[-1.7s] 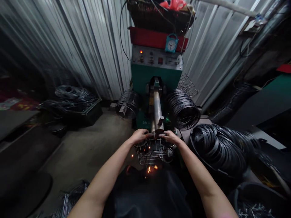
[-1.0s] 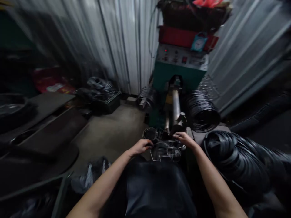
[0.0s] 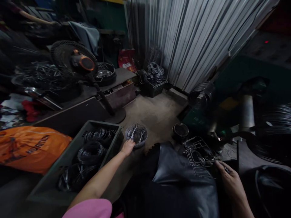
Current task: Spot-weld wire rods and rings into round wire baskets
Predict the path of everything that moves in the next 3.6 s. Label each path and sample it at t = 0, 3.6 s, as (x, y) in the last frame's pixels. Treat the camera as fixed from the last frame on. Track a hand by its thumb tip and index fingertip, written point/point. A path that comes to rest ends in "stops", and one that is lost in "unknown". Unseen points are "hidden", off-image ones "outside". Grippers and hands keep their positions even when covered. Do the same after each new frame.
round welded wire basket: (136, 134) (146, 111)
wire grid basket frame: (198, 154) (203, 169)
left hand: (133, 145)/(134, 146) (166, 142)/(162, 139)
right hand: (215, 161)/(212, 161) (220, 184)/(215, 184)

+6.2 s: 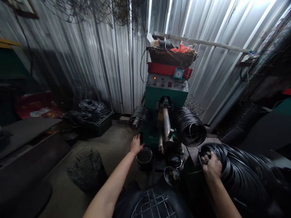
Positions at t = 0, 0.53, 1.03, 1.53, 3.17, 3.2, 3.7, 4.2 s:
wire grid basket frame: (153, 206) (153, 206) (153, 206) outside outside outside outside outside
large wire ring: hidden (235, 127) (196, 211) outside outside outside outside outside
left hand: (143, 144)/(140, 135) (141, 140)/(143, 136) (120, 177)/(123, 165) outside/(136, 207) outside/(132, 212) outside/(131, 212) outside/(133, 213) outside/(127, 215)
right hand: (210, 149)/(210, 153) (229, 140)/(227, 134) (198, 188)/(193, 180) (167, 194)/(167, 194) outside/(168, 215) outside/(168, 216) outside/(169, 214) outside/(167, 209)

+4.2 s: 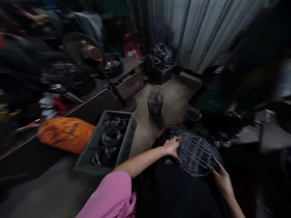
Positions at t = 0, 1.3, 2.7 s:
wire grid basket frame: (196, 155) (196, 155) (205, 156)
large wire ring: (196, 157) (196, 156) (211, 135)
left hand: (180, 164)/(181, 137) (190, 142)/(188, 137) (200, 123)/(199, 122)
right hand: (208, 164)/(209, 156) (217, 164)/(215, 156) (228, 155)/(220, 148)

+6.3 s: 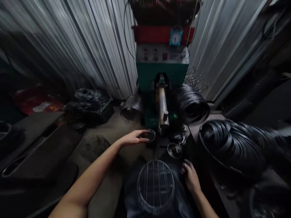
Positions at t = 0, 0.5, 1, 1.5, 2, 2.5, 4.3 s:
wire grid basket frame: (156, 185) (155, 201) outside (151, 206) (167, 186) (162, 159) (159, 141)
large wire ring: (156, 185) (155, 202) outside hidden hidden hidden hidden

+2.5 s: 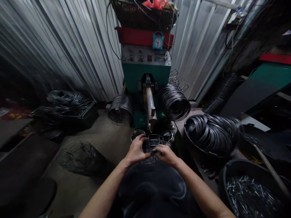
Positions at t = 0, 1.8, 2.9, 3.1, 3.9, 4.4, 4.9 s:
wire grid basket frame: (152, 148) (149, 134) (152, 152) (155, 152) (153, 151) (150, 146) (149, 142)
left hand: (148, 153)/(148, 139) (144, 137)/(141, 125) (149, 160)/(149, 145) (151, 160)/(152, 147) (149, 156)/(150, 143) (146, 150)/(148, 138) (148, 143)/(148, 132)

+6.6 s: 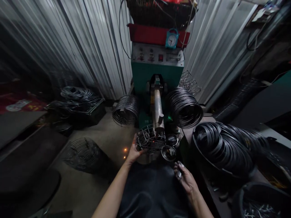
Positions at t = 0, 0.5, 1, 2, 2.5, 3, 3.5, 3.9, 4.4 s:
wire grid basket frame: (151, 140) (148, 144) (156, 160) (155, 155) (153, 149) (155, 145) (154, 141) (151, 140) (155, 161)
left hand: (146, 147)/(136, 134) (143, 149)/(137, 136) (147, 167)/(151, 152) (149, 160)/(150, 144) (150, 150)/(151, 136) (151, 146)/(150, 133) (151, 141)/(149, 129) (147, 146)/(137, 134) (149, 169)/(144, 148)
right hand: (177, 164)/(178, 162) (178, 177)/(178, 174) (166, 171)/(163, 163) (158, 161)/(154, 159) (158, 149)/(154, 147) (172, 167)/(170, 162) (185, 166)/(185, 167) (181, 175)/(180, 174) (168, 179)/(165, 171)

